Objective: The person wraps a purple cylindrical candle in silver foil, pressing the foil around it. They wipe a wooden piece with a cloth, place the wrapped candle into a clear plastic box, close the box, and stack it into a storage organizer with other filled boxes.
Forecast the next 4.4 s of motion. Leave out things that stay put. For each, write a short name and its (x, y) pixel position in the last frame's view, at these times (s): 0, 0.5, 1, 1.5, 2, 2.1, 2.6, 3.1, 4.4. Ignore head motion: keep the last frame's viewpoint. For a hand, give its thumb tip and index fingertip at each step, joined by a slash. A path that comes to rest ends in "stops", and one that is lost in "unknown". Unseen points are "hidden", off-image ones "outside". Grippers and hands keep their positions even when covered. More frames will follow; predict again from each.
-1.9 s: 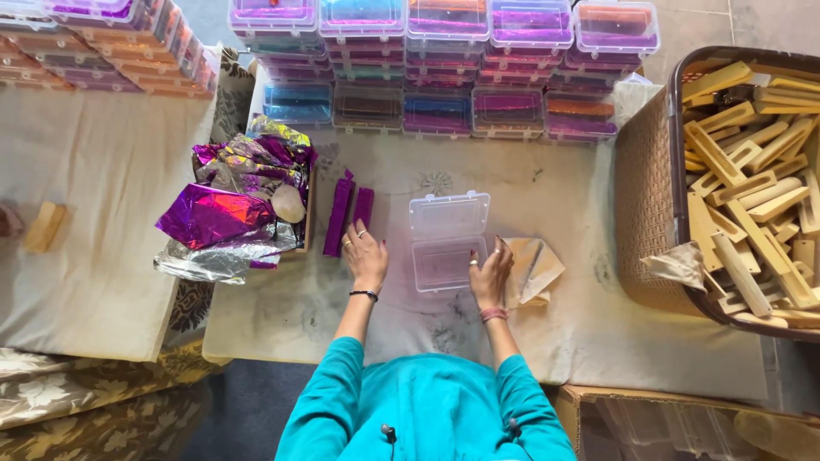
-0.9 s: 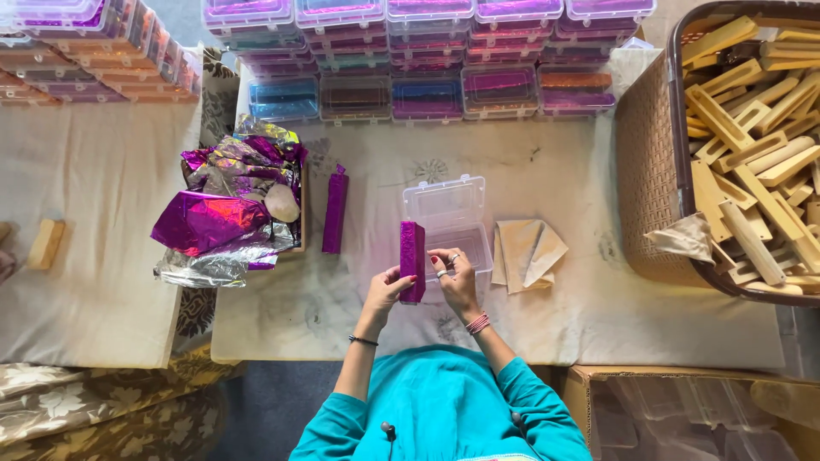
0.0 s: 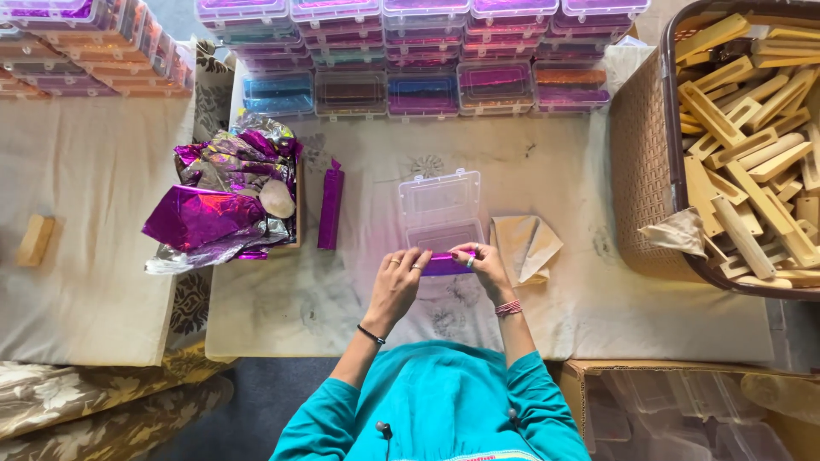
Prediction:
purple foil-wrapped candle with twisted tip: (329, 207) (329, 207) (329, 207) (329, 207) (329, 207) (329, 207) (338, 203) (394, 255) (431, 269)
left hand: (412, 276)/(427, 252) (430, 281)/(404, 242) (419, 270)/(410, 241) (419, 268)/(407, 239) (417, 262)/(402, 237) (402, 246)/(378, 223) (348, 235)/(330, 219) (394, 279)/(396, 267) (414, 273)/(410, 254)
right hand: (458, 253)/(454, 250) (467, 243)/(467, 240) (458, 241)/(460, 239) (455, 255)/(456, 251) (456, 250)/(459, 241) (462, 248)/(466, 238) (443, 255)/(440, 248) (420, 262)/(406, 260) (451, 275)/(445, 262)

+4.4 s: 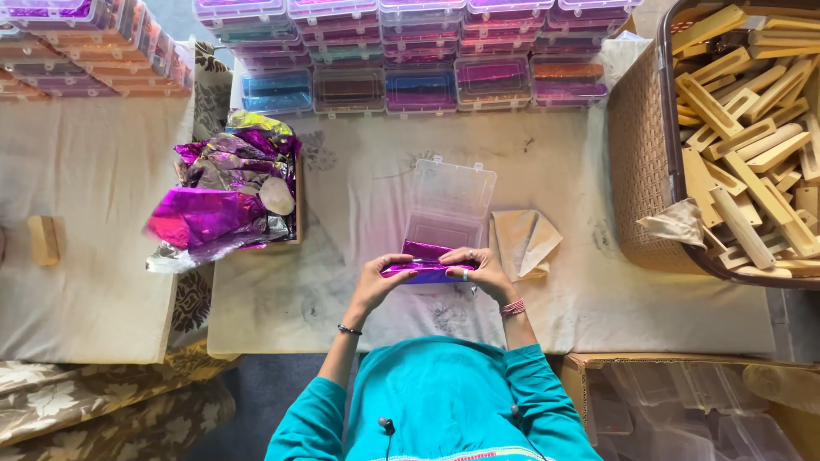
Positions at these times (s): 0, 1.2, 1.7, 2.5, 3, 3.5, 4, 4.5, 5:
clear plastic hinged box: (448, 225) (448, 225) (448, 225) (435, 219) (437, 218) (435, 218) (437, 219) (438, 236) (435, 239)
purple foil-wrapped candle with twisted tip: (429, 269) (437, 237) stops
left hand: (413, 273)/(409, 254) (413, 236)/(419, 225) (416, 236)/(416, 219) (414, 245)/(392, 221) (411, 245)/(400, 224) (415, 247)/(399, 224) (415, 247)/(400, 223) (415, 253)/(401, 229) (390, 243)/(391, 235)
right hand: (449, 274)/(443, 261) (447, 237)/(449, 228) (447, 228)/(450, 223) (451, 231)/(458, 221) (467, 241)/(472, 236) (466, 241)/(470, 233) (468, 232)/(481, 222) (472, 234)/(472, 213) (478, 234)/(471, 216)

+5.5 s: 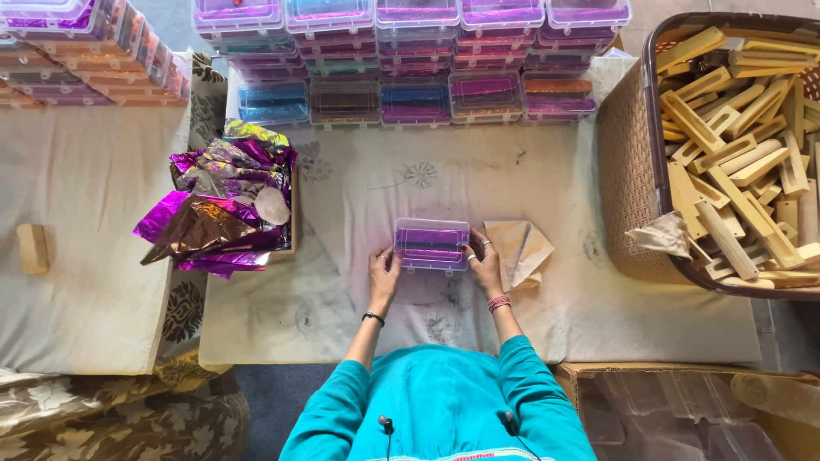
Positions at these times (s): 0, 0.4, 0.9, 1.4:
clear plastic hinged box: (432, 245) (439, 250) (410, 196) (405, 117)
purple foil-wrapped candle: (430, 255) (439, 260) (415, 208) (406, 129)
purple foil-wrapped candle with twisted tip: (432, 237) (438, 242) (408, 190) (403, 111)
left hand: (401, 253)/(393, 244) (426, 266)/(419, 262) (398, 213)/(397, 207) (389, 125)/(382, 127)
right hand: (465, 245)/(471, 226) (475, 247)/(476, 232) (495, 243)/(485, 238) (495, 242)/(485, 235)

